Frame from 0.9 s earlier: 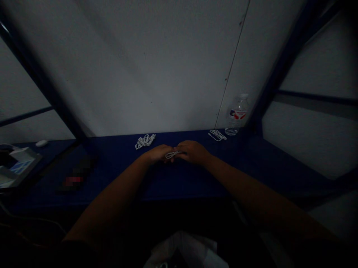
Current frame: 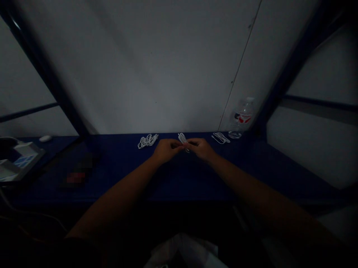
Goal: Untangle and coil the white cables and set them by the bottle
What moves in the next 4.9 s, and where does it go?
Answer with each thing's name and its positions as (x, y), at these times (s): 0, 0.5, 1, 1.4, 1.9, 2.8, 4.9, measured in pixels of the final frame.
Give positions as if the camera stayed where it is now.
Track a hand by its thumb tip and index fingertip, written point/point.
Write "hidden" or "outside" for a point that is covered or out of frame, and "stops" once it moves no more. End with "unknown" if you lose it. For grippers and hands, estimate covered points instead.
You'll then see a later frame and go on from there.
coiled white cable: (184, 143) (182, 143) (183, 143) (186, 148) (187, 150) (179, 146) (180, 145)
left hand: (185, 148)/(184, 147) (185, 148)/(184, 151) (183, 147)/(181, 149) (184, 151)/(191, 142) (187, 151)/(190, 150) (182, 143)/(178, 149) (185, 147)/(185, 147)
right hand: (184, 145)/(182, 146) (183, 145)/(181, 146) (184, 148)/(181, 147) (188, 155)/(185, 153) (189, 155)/(184, 155) (183, 148)/(180, 148) (183, 147)/(181, 146)

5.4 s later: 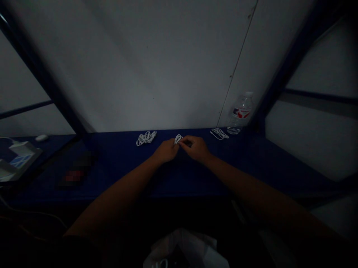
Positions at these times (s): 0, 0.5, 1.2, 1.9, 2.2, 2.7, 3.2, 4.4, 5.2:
coiled white cable: (177, 141) (175, 144) (174, 148) (178, 143) (179, 144) (179, 144) (175, 147) (175, 147) (179, 146)
left hand: (179, 144)/(179, 147) (178, 145)/(177, 151) (177, 148)/(175, 154) (178, 147)/(175, 151) (181, 149)/(178, 152) (183, 148)/(180, 154) (181, 141)/(179, 150) (179, 141)/(180, 149) (182, 145)/(183, 143)
right hand: (180, 144)/(179, 143) (181, 147)/(177, 144) (180, 151)/(175, 148) (180, 147)/(181, 142) (182, 148)/(182, 141) (184, 149)/(184, 143) (184, 149)/(178, 144) (184, 148)/(180, 146) (185, 146)/(183, 145)

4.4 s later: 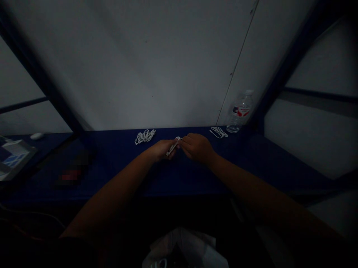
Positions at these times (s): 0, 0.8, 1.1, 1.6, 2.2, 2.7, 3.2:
coiled white cable: (174, 146) (177, 145) (181, 140) (197, 134) (207, 117) (205, 132) (206, 131)
left hand: (178, 139)/(179, 148) (180, 143)/(182, 142) (177, 145)/(182, 137) (181, 153)/(187, 144) (181, 154)/(185, 147) (182, 157)/(186, 149) (182, 159)/(187, 151)
right hand: (183, 146)/(179, 145) (183, 145)/(182, 144) (182, 140)/(184, 142) (197, 133)/(198, 134) (209, 115)/(209, 116) (206, 129)/(207, 129) (209, 134)/(210, 133)

